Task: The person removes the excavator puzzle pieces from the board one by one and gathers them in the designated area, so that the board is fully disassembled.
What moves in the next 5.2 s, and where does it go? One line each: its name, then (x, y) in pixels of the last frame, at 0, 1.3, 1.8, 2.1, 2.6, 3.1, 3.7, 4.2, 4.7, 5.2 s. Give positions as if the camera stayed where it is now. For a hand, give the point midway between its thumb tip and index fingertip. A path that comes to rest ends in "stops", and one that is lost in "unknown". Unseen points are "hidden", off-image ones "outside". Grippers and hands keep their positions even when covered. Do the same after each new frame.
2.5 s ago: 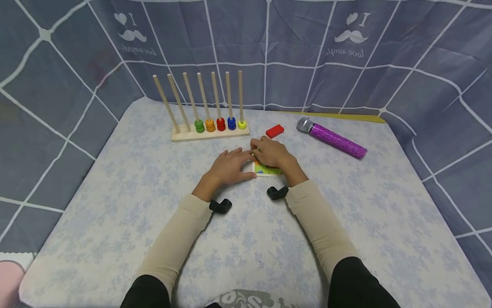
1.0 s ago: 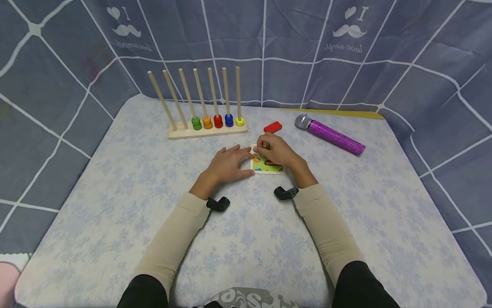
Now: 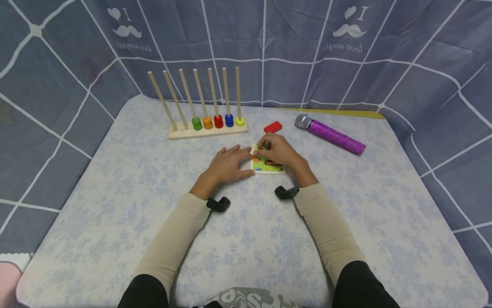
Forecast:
green corner puzzle piece: (264, 146) (308, 156) stops
green and blue edge puzzle piece: hidden (268, 151) (268, 151) (268, 151) (268, 151) (266, 149) (268, 149) (268, 149) (270, 145) (300, 145)
right hand: (254, 151) (309, 157) (309, 156) (307, 153) (265, 151) (260, 153) (261, 151) (265, 148) (267, 145) (303, 145)

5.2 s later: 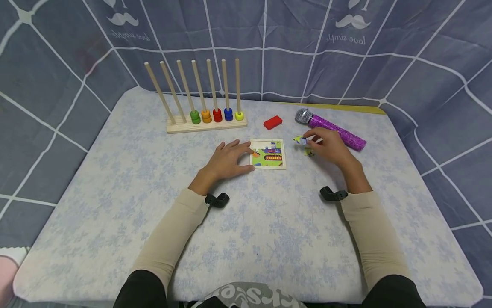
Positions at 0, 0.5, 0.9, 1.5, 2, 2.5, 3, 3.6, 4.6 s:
green and blue edge puzzle piece: (301, 140) (326, 153) stops
right hand: (304, 140) (331, 153) (327, 153) (328, 153) (329, 151) (294, 148) (271, 149) (271, 149) (275, 143)

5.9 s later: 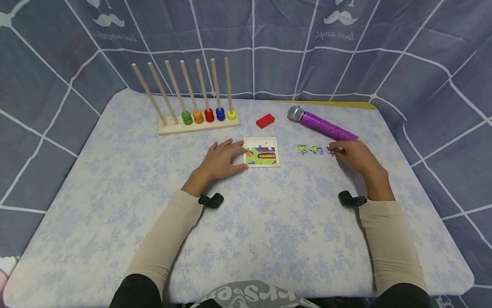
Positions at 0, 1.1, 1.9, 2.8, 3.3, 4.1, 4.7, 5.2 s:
green and orange edge puzzle piece: (251, 152) (251, 152) (251, 152) (252, 150) (282, 138) (304, 161) stops
right hand: (332, 152) (282, 148) (252, 151) (253, 147) (285, 138) (307, 163) stops

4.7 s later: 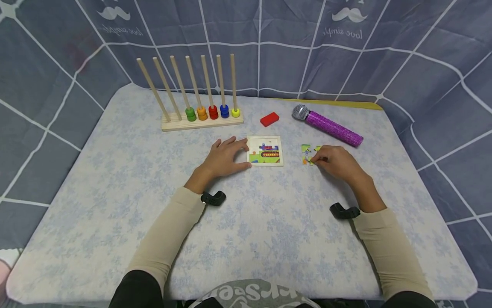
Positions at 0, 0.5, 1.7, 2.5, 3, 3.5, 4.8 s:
purple and red center puzzle piece: (264, 150) (264, 150) (264, 150) (264, 149) (264, 146) (264, 144) (324, 160)
right hand: (312, 162) (312, 162) (268, 145) (261, 150) (263, 145) (264, 143) (326, 161)

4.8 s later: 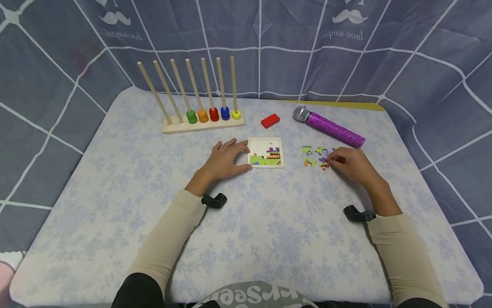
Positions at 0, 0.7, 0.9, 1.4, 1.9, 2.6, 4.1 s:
right hand: (327, 162) (325, 161) (325, 160) (326, 162) (327, 160) (280, 151) (272, 153)

